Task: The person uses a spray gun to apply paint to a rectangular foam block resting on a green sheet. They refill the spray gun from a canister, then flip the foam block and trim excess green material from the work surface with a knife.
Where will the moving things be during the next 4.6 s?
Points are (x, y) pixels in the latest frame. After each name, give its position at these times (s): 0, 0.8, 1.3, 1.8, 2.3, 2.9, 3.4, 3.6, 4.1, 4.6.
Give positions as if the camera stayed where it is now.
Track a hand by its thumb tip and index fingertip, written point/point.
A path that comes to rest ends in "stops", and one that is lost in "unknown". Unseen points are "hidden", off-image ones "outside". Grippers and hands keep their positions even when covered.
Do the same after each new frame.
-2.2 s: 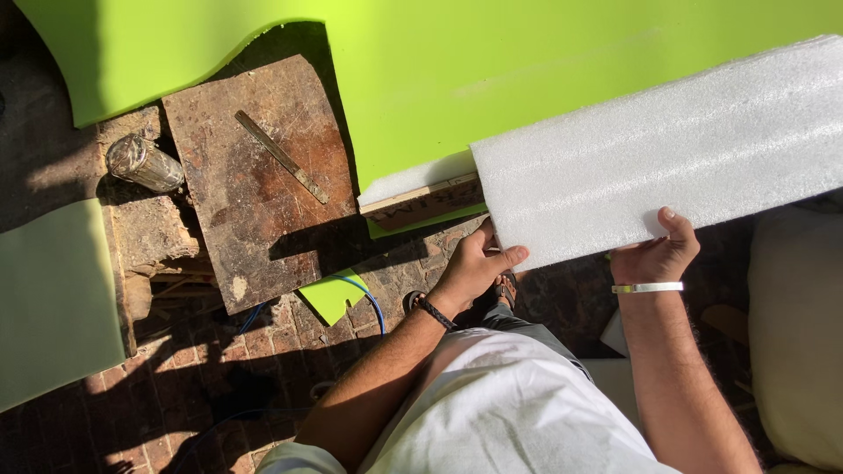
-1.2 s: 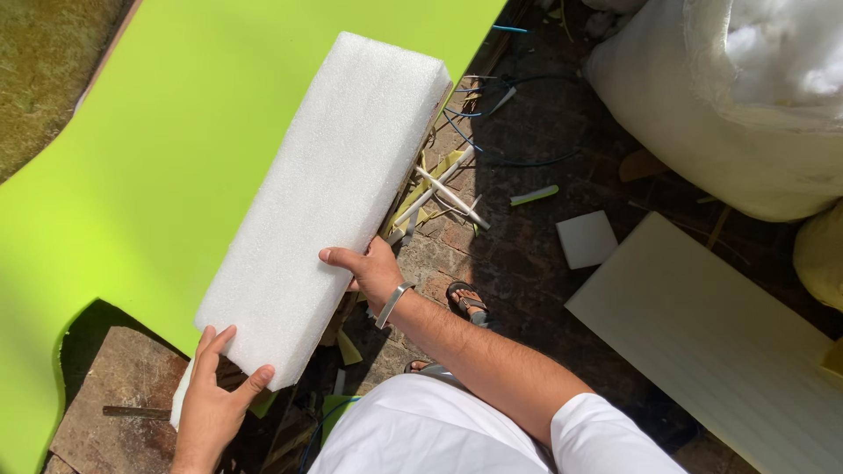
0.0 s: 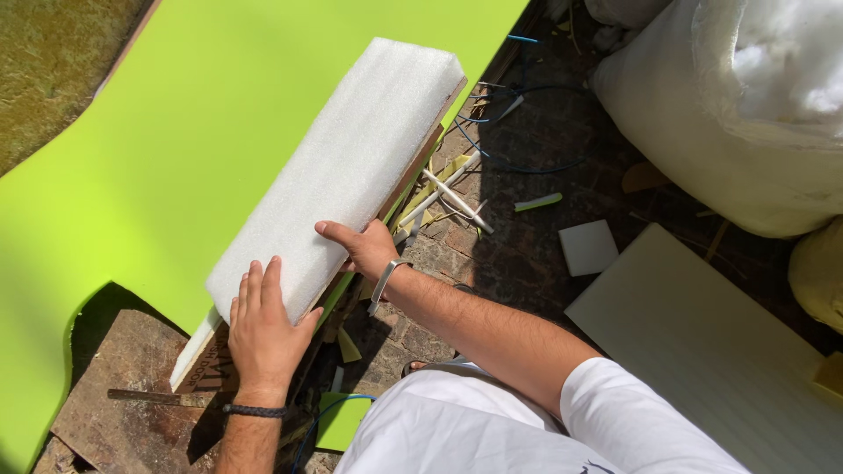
plywood frame padded with white foam: (336, 204) (336, 194) (326, 180) (316, 142) (328, 177) (335, 183) (369, 204) (377, 213) (337, 180) (328, 175)
large lime green foam sheet: (224, 145) (224, 145) (233, 128) (190, 135) (239, 125) (241, 129) (260, 130) (260, 132) (232, 143) (227, 165)
left hand: (318, 313)/(272, 260) (383, 218)/(348, 162) (372, 169)/(358, 93) (302, 161)/(260, 77) (372, 164)/(352, 94) (386, 152)/(374, 105) (449, 193)/(440, 150) (460, 202)/(456, 159) (386, 193)/(369, 114) (316, 271)/(276, 206)
right hand: (320, 228)/(331, 235) (327, 249)/(329, 245) (448, 113)/(447, 126) (442, 121)/(440, 123) (448, 121)/(446, 126) (442, 148)/(432, 155) (440, 138)/(417, 145) (433, 142)/(411, 148) (418, 155)/(408, 162) (380, 191)/(388, 212)

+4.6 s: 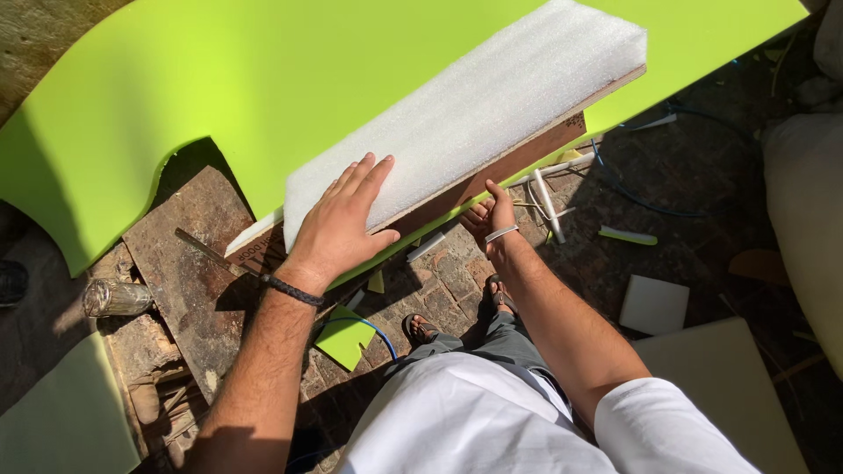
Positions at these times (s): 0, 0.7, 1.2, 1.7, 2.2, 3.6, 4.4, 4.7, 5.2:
plywood frame padded with white foam: (454, 147) (432, 137) (399, 155) (418, 138) (419, 138) (393, 102) (403, 114) (396, 120) (396, 120)
large lime green foam sheet: (349, 72) (304, 105) (267, 121) (282, 90) (343, 46) (358, 0) outside (391, 15) (391, 15)
left hand: (397, 237)/(389, 156) (376, 217)/(350, 143) (377, 203)/(348, 132) (363, 203)/(340, 133) (358, 201)/(342, 133) (335, 114)/(313, 78) (457, 205)/(430, 164) (439, 224)/(399, 222) (294, 282)/(315, 274)
right hand: (486, 171)/(484, 197) (374, 246)/(360, 250) (285, 275)/(275, 292) (430, 204)/(414, 218) (590, 99)/(567, 120) (614, 84)/(592, 113) (581, 64)/(569, 106) (565, 137)/(560, 166) (381, 188)/(359, 179)

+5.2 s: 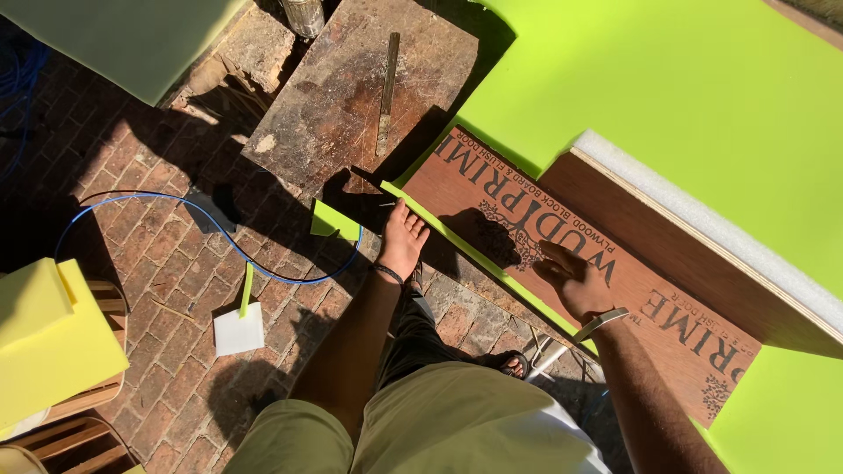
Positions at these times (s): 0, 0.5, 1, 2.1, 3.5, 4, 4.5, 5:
large lime green foam sheet: (698, 112) (698, 112) (698, 112) (698, 112) (752, 293) (760, 289) (759, 269) (759, 268)
long flat metal knife: (389, 95) (389, 95) (396, 84) (706, 336) (718, 429) (705, 401) (686, 388) (681, 411)
left hand: (401, 203)/(412, 208) (366, 132)/(366, 134) (390, 143)/(380, 126) (596, 370)/(591, 360) (703, 441)/(717, 441) (710, 450)/(721, 446) (706, 446)/(717, 443) (699, 447)/(712, 443)
right hand: (544, 273)/(540, 240) (432, 209)/(453, 163) (432, 208)/(452, 162) (584, 380)/(626, 360) outside outside/(649, 471) (628, 445)/(632, 456) (621, 471)/(639, 460)

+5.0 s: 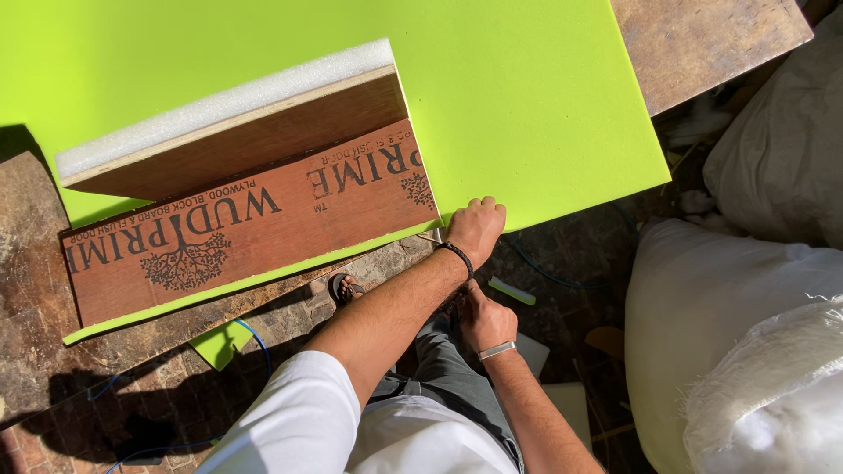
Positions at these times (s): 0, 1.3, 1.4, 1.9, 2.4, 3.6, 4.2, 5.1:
large lime green foam sheet: (408, 59) (332, 20) (332, 20) (332, 20) (332, 20) (332, 20) (125, 69) (83, 80)
long flat metal knife: (441, 224) (424, 177) (419, 164) (429, 193) (441, 236) (336, 244) (201, 283) (118, 307)
left hand: (482, 230)/(485, 217) (389, 177)/(369, 145) (391, 178)/(371, 147) (390, 178)/(370, 147) (392, 175)/(372, 142) (185, 352)/(195, 341) (114, 294)/(127, 296) (84, 325)/(66, 331)
right hand: (464, 303)/(467, 282) (445, 242)/(444, 207) (448, 243)/(445, 212) (455, 280)/(455, 245) (471, 330)/(472, 298) (391, 297)/(395, 282) (260, 309)/(262, 297) (167, 285)/(151, 276)

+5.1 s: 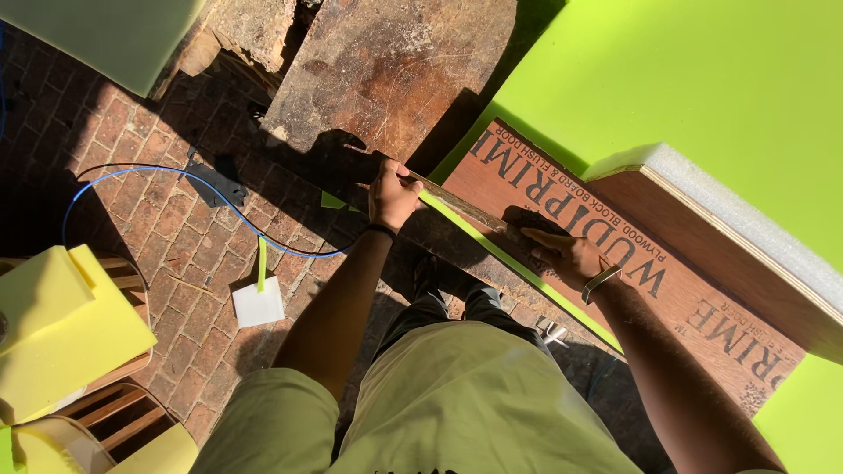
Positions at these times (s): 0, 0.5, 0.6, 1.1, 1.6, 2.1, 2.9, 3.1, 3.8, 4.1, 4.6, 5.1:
large lime green foam sheet: (711, 92) (721, 92) (724, 95) (721, 97) (777, 145) stops
long flat metal knife: (468, 211) (474, 215) (454, 207) (483, 229) (517, 253) (599, 230) (589, 247) (541, 256) (534, 259) (571, 290) (602, 319) (644, 345)
thin lime green foam strip: hidden hidden hidden (485, 246) (518, 265) (518, 265) (518, 265) (529, 273) (522, 265) (528, 273) (526, 276) (532, 281)
left hand: (418, 181)/(405, 171) (417, 181)/(403, 171) (416, 180)/(401, 171) (410, 177)/(394, 169) (406, 180)/(397, 181) (498, 258)/(506, 269) (538, 301)/(549, 301) (483, 235)/(470, 242) (462, 211)/(455, 218) (459, 207)/(453, 215) (444, 213)/(437, 222) (498, 238)/(479, 239)
right hand: (526, 248)/(517, 223) (541, 255)/(529, 233) (530, 250)/(517, 229) (557, 266)/(536, 245) (586, 288)/(575, 265) (656, 300)/(655, 292) (648, 305)/(642, 293) (620, 300)/(615, 280) (599, 293)/(586, 274) (637, 314)/(635, 295) (680, 366)/(667, 344) (721, 393)/(707, 371)

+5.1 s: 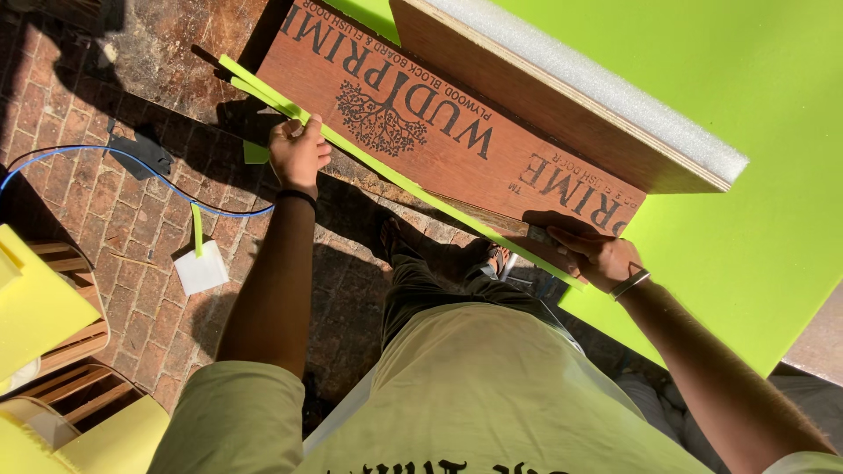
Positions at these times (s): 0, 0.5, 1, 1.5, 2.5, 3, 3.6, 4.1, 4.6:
large lime green foam sheet: (718, 79) (718, 79) (718, 79) (718, 79) (718, 79) (718, 79) (718, 79) outside outside
long flat metal knife: (490, 216) (491, 227) (539, 257) (579, 278) (444, 163) (313, 125) (266, 28) (249, 74) (252, 73)
thin lime green foam strip: (395, 178) (397, 179) (406, 168) (416, 162) (234, 195) (102, 307) hidden hidden hidden
left hand: (316, 118)/(302, 124) (411, 193)/(417, 184) (412, 175)/(414, 163) (420, 168)/(421, 154) (223, 204)/(219, 198) (165, 219)/(155, 204) (232, 91)/(238, 63) (245, 83)/(256, 77) (243, 83)/(254, 79)
right hand: (565, 251)/(546, 230) (570, 269)/(561, 246) (615, 295)/(597, 275) (654, 320)/(639, 297) (492, 250)/(485, 233) (327, 193)/(331, 186) (247, 117)/(270, 83) (204, 144)/(229, 124) (218, 132)/(239, 110)

